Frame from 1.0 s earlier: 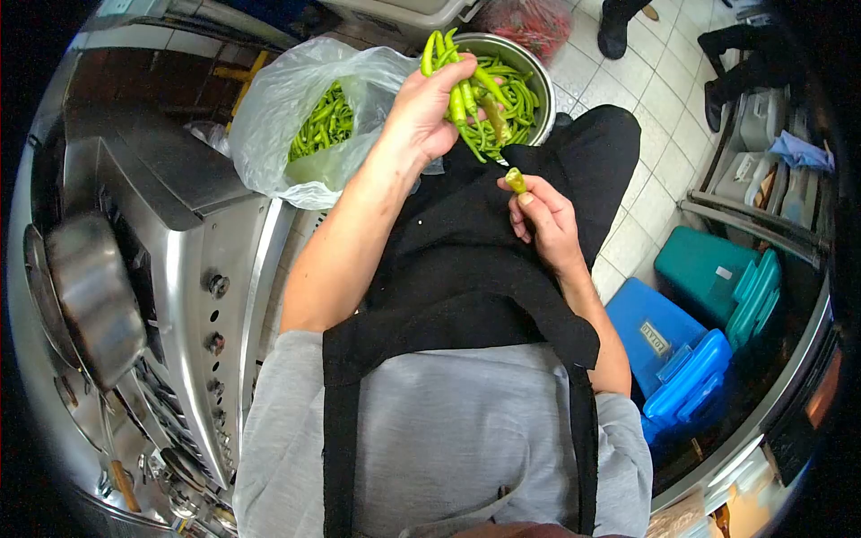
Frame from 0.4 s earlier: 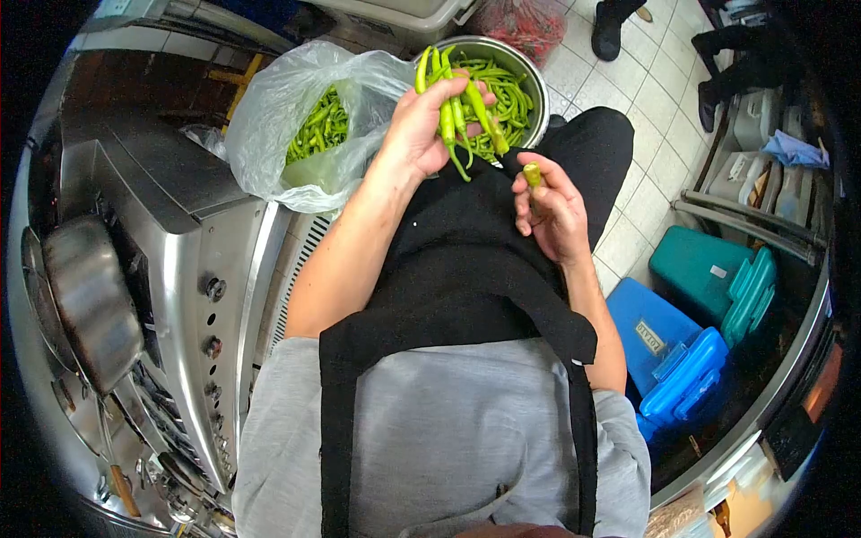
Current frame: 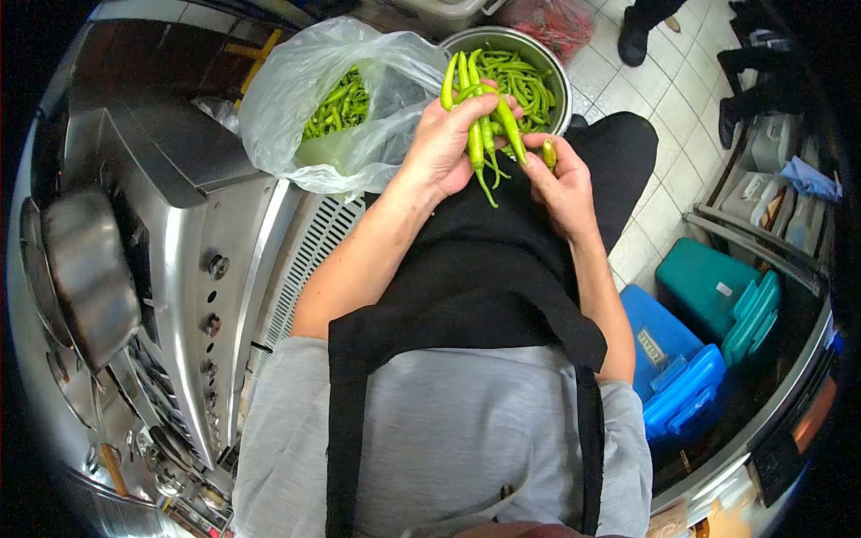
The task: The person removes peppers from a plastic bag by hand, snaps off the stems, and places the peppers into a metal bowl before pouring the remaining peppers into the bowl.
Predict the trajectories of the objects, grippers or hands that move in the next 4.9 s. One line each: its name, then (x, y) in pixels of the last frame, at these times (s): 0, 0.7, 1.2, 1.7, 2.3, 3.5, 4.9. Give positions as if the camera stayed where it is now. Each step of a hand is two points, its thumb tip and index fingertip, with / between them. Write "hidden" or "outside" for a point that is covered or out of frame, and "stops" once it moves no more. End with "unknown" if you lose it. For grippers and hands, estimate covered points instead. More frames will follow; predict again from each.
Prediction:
bunch of green peppers: (474, 114) (442, 133) (467, 158) (477, 157) (441, 168) (472, 179) (495, 132)
short green pepper piece: (549, 155) (580, 180) (525, 156) (540, 155) (537, 180) (553, 191) (547, 159)
long green pepper: (510, 128) (558, 131) (482, 194) (479, 198) (445, 192) (471, 210) hidden
left hand: (495, 98)/(496, 87) (456, 113)/(461, 97) (495, 170)/(494, 161) (500, 172)/(504, 165) (467, 165)/(471, 171) (504, 189)/(507, 188) (516, 119)/(527, 131)
right hand: (524, 160)/(523, 148) (561, 177)/(555, 171) (507, 156)/(498, 147) (521, 157)/(514, 152) (512, 183)/(514, 158) (529, 198)/(520, 196) (521, 156)/(513, 153)

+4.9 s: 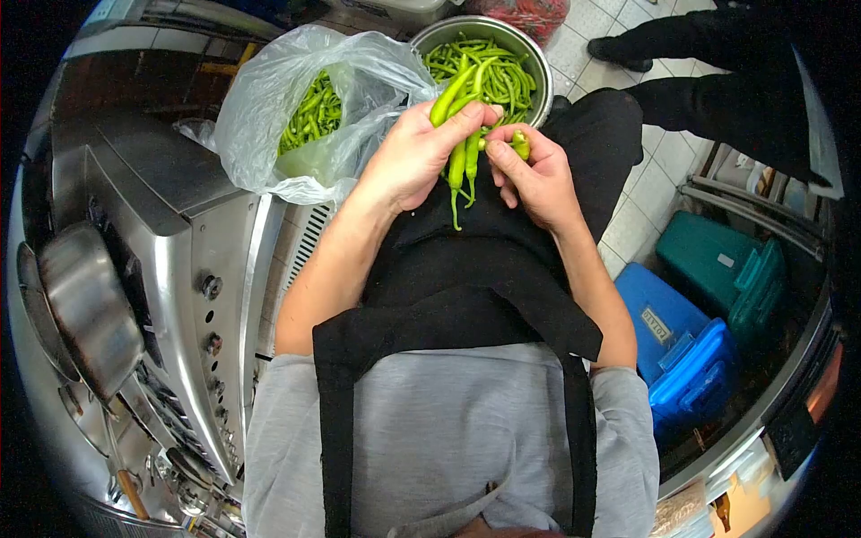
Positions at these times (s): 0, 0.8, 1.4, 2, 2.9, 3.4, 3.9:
bunch of green peppers: (461, 124) (454, 95) (465, 127) (435, 100) (427, 120) (456, 128) (465, 142)
short green pepper piece: (521, 145) (546, 136) (510, 170) (497, 163) (510, 163) (493, 173) (493, 187)
left hand: (481, 108)/(496, 119) (453, 59)/(476, 66) (472, 91)/(486, 101) (454, 79)/(461, 86) (413, 85)/(438, 93) (433, 91)/(465, 95) (464, 106)/(482, 120)
right hand: (493, 145)/(486, 143) (525, 134)/(510, 128) (480, 174)/(476, 167) (477, 163)/(465, 171) (480, 171)/(474, 163) (459, 184)/(451, 172) (468, 193)/(459, 184)

